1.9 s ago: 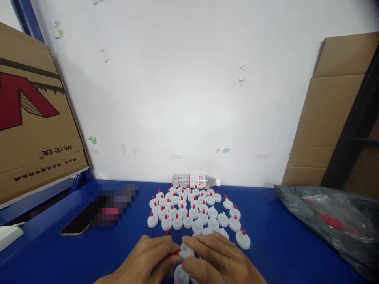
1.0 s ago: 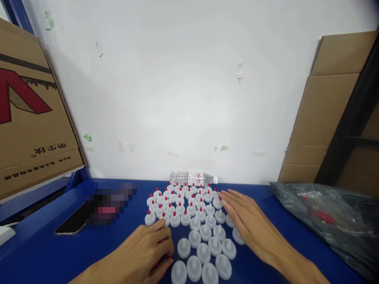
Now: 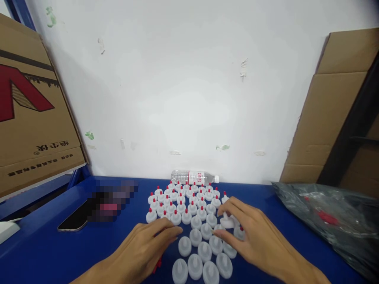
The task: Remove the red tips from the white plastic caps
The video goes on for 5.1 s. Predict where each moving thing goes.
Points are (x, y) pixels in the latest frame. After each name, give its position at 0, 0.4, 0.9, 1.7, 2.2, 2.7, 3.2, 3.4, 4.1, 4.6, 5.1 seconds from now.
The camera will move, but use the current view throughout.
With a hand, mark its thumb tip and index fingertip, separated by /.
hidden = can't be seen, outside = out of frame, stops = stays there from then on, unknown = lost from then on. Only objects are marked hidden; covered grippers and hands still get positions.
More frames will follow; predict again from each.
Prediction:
white plastic cap: (227, 222) (208, 225) (197, 241) (190, 253) (228, 212) hidden hidden hidden hidden hidden (225, 211)
white plastic cap: (211, 209) (211, 209) (211, 209) (211, 209) (211, 209) (211, 209) (211, 209) (213, 209) (219, 209) (223, 208) (198, 232)
small red tip: hidden hidden (181, 240) (179, 255) hidden hidden hidden hidden hidden hidden (226, 206)
left hand: (171, 236)/(184, 233) (168, 234)/(183, 234) (175, 239)/(185, 238) (178, 251)/(182, 259) (166, 217)/(174, 220) (167, 229)/(171, 235) (163, 224)/(168, 232) (163, 224)/(168, 230) (166, 226)/(168, 233) (168, 223)/(171, 228) (174, 233)/(182, 225)
right hand: (218, 226)/(218, 216) (211, 231)/(199, 208) (200, 245)/(186, 227) (191, 260)/(181, 256) (223, 215)/(219, 214) (225, 210)/(216, 213) (219, 215)/(209, 207) (214, 218)/(207, 209) (216, 216)/(206, 212) (218, 209)/(216, 205) (202, 238)/(191, 220)

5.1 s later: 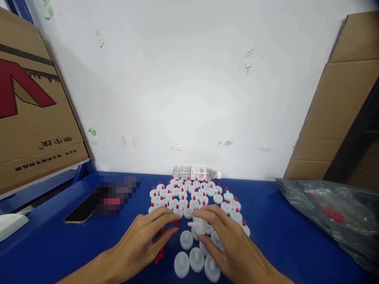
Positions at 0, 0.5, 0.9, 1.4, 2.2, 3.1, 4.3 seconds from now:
white plastic cap: (199, 226) (192, 236) (192, 236) (187, 239) (217, 202) hidden hidden
small red tip: (176, 223) (179, 232) (178, 233) (177, 234) (210, 194) hidden hidden
left hand: (175, 227)/(183, 220) (173, 232)/(185, 222) (168, 232)/(185, 229) (163, 231)/(182, 232) (164, 216)/(169, 222) (156, 217)/(149, 229) (165, 215)/(173, 218)
right hand: (203, 233)/(191, 214) (197, 245)/(187, 231) (198, 243)/(189, 231) (193, 248)/(187, 244) (217, 213)/(206, 202) (216, 214)/(209, 201) (211, 216)/(204, 215)

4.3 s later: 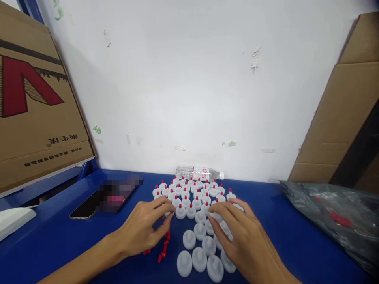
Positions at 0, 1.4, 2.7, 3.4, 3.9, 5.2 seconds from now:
white plastic cap: (216, 215) (192, 236) (230, 207) (220, 212) (220, 213) (218, 215)
small red tip: (172, 214) (182, 239) (228, 200) (222, 208) (223, 210) hidden
left hand: (169, 214)/(177, 217) (180, 235)/(190, 241) (161, 232)/(165, 234) (160, 230)/(161, 233) (160, 231)/(162, 234) (169, 225)/(171, 227)
right hand: (216, 216)/(209, 215) (205, 243)/(188, 239) (229, 203)/(226, 201) (224, 208)/(221, 210) (225, 207)/(222, 209) (222, 212)/(217, 214)

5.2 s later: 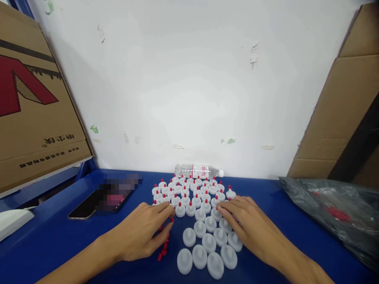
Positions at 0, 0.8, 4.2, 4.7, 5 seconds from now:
white plastic cap: (225, 225) (226, 224) (196, 266) (196, 267) (213, 236)
small red tip: (172, 219) (175, 228) (180, 263) (180, 263) (201, 232)
left hand: (168, 223)/(170, 226) (168, 229)/(173, 232) (183, 271)/(176, 278) (183, 272)/(178, 282) unknown
right hand: (221, 209)/(216, 212) (224, 218)/(225, 225) unknown

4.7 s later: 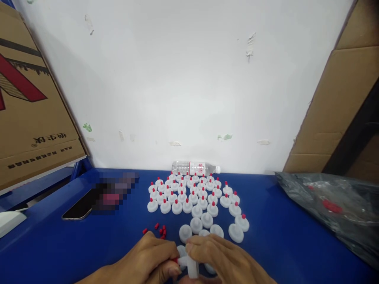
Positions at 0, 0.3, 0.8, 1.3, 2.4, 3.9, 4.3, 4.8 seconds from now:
white plastic cap: (191, 264) (208, 235) (228, 197) (233, 204) (221, 210) stops
white plastic cap: (236, 233) (236, 233) (236, 233) (236, 233) (233, 231) (224, 222) (205, 216) (190, 238)
small red tip: (175, 261) (195, 230) (219, 192) (225, 200) (222, 204) stops

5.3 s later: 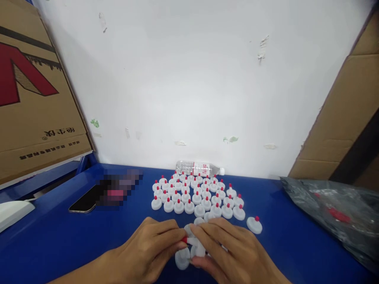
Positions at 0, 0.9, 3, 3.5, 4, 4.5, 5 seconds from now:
white plastic cap: (197, 245) (237, 210) (229, 225) stops
white plastic cap: (229, 254) (229, 254) (232, 254) (216, 225) (204, 238) (197, 247) (196, 246)
small red tip: (184, 239) (230, 207) (231, 220) stops
small red tip: hidden hidden hidden (183, 225) (183, 233) (183, 241) (183, 240)
left hand: (181, 242)/(188, 242) (166, 208)/(164, 218) (170, 219)/(177, 219) (175, 229)/(189, 222) unknown
right hand: (195, 257)/(191, 229) (232, 208)/(230, 209) (239, 261)/(229, 243) (217, 235)/(209, 218) (205, 245)/(195, 224) (202, 253)/(190, 232) (202, 247)/(189, 236)

